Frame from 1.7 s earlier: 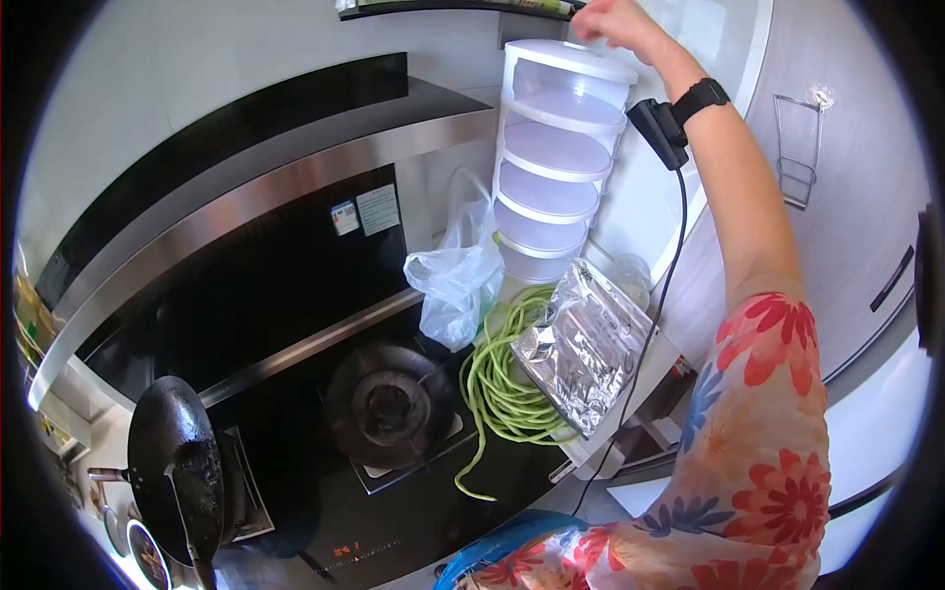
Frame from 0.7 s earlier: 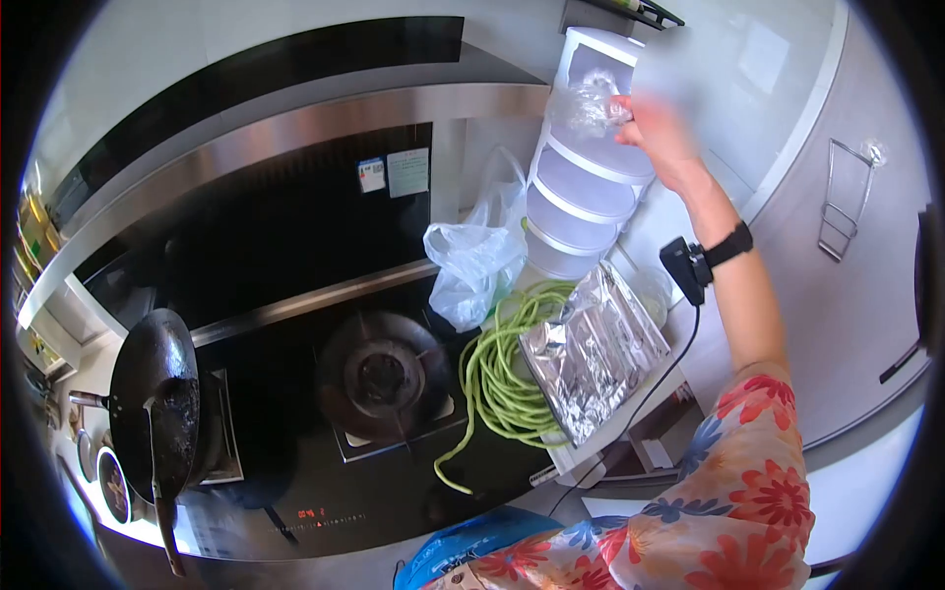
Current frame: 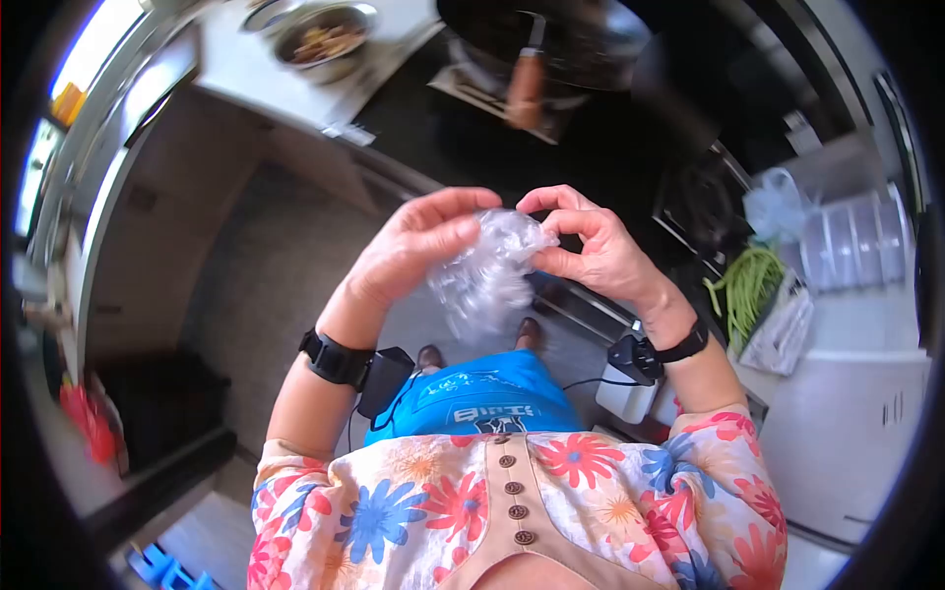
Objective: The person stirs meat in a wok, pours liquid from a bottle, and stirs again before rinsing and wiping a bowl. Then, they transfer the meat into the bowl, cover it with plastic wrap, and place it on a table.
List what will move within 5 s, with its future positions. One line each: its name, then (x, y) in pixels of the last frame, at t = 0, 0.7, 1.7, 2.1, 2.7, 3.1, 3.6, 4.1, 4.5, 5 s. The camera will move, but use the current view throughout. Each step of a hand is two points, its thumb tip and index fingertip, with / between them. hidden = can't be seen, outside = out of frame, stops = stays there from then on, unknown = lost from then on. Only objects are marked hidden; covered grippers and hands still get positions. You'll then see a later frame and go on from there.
clear plastic wrap cover: (487, 270) (260, 169) (281, 52) (322, 27) (327, 46) (326, 49) (278, 51) (177, 220) (158, 428) (177, 458)
steel bowl of cooked meat: (323, 41) (323, 41) (323, 41) (323, 41) (327, 49) (329, 52) (281, 54) (182, 223) (161, 429) (179, 457)
left hand: (479, 230)/(497, 211) (213, 166)/(226, 155) (238, 55)/(255, 48) (299, 14)/(309, 11) (314, 19)/(317, 26) (281, 35)/(283, 43) (240, 64)/(241, 74) (158, 266)/(165, 276) (174, 459)/(177, 460) (196, 488)/(198, 489)
right hand: (540, 262)/(546, 250) (298, 135)/(302, 147) (354, 41)/(354, 42) (377, 6)/(379, 9) (369, 30)/(366, 33) (374, 25)/(373, 32) (332, 28)/(329, 38) (202, 163)/(203, 176) (139, 373)/(151, 378) (162, 427)/(160, 428)

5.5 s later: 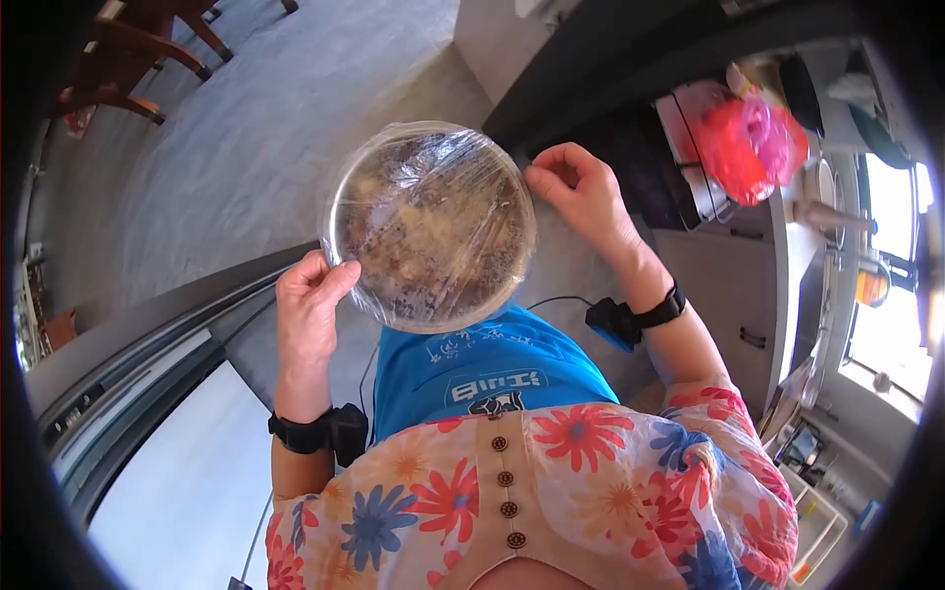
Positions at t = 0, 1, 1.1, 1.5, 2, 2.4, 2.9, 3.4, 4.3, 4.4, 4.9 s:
clear plastic wrap cover: (430, 226) outside outside outside hidden hidden hidden hidden hidden hidden hidden
steel bowl of cooked meat: (430, 227) outside outside outside outside hidden hidden hidden hidden hidden hidden
left hand: (355, 263)/(348, 278) outside outside outside unknown
right hand: (533, 174)/(532, 170) outside outside outside unknown

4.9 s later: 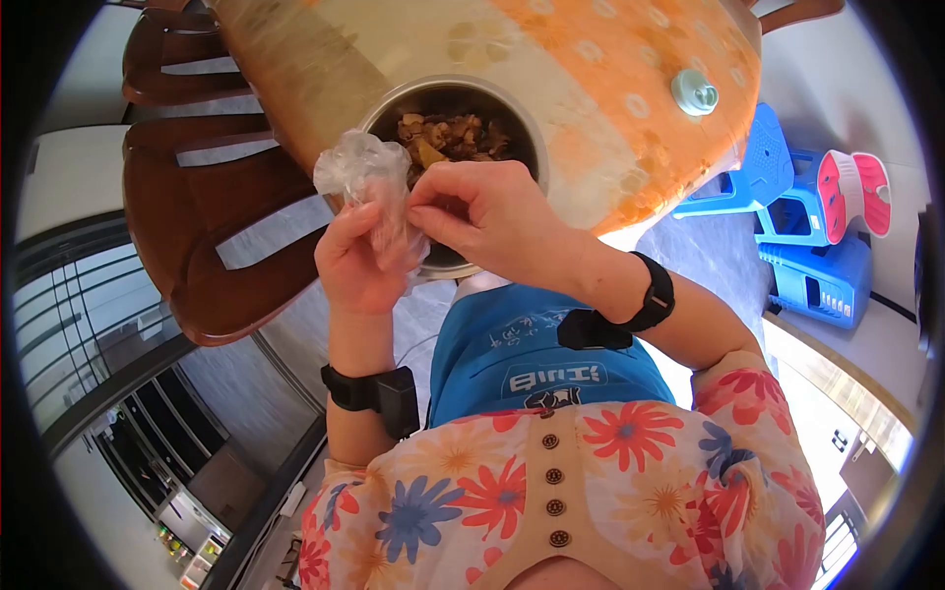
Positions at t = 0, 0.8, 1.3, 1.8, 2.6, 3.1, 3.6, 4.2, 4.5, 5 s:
clear plastic wrap cover: (369, 192) (465, 323) (465, 323) (476, 287) (466, 217) (439, 185) (436, 184) (442, 198) (470, 237) (490, 278)
left hand: (363, 201)/(377, 199) (474, 371)/(470, 390) (413, 316)/(439, 313) (377, 291)/(391, 296) (342, 255)/(343, 237) (339, 215)/(340, 173) (329, 192)/(334, 166) (330, 227)/(331, 217) (355, 270)/(360, 259) (382, 355)/(385, 344)
right hand: (423, 215)/(424, 205) (526, 256)/(494, 256) (494, 322)/(473, 322) (570, 268)/(551, 260) (589, 144)/(572, 142) (506, 83)/(489, 69) (472, 72)/(466, 73) (560, 74)/(549, 76) (584, 128)/(572, 133) (601, 167)/(590, 180)

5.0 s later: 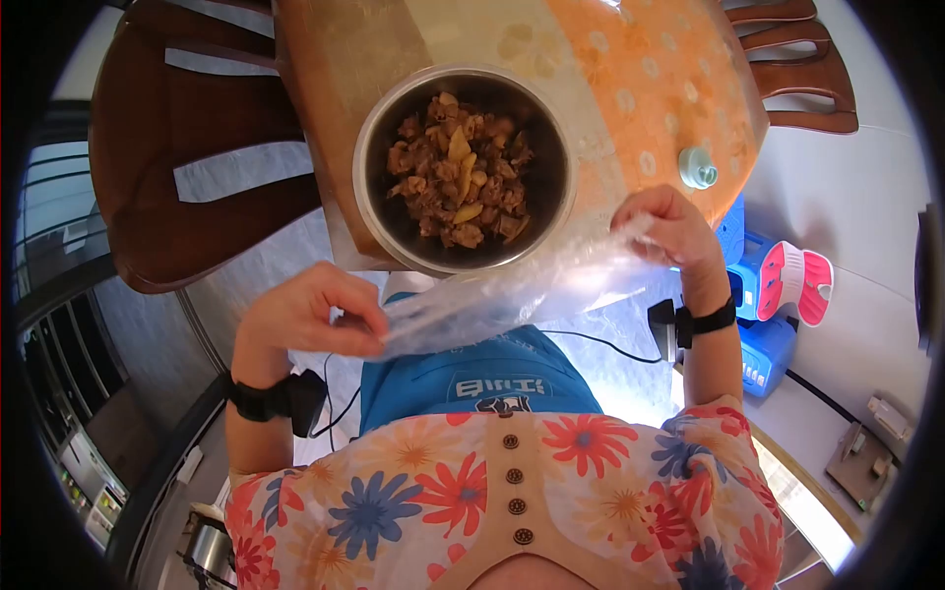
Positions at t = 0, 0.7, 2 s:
clear plastic wrap cover: (509, 292) (476, 217) (463, 174)
left hand: (370, 348)/(372, 336) (327, 249)/(332, 251) (374, 175)/(370, 158)
right hand: (632, 218)/(614, 225) (627, 142)/(601, 138) (544, 169)/(539, 160)

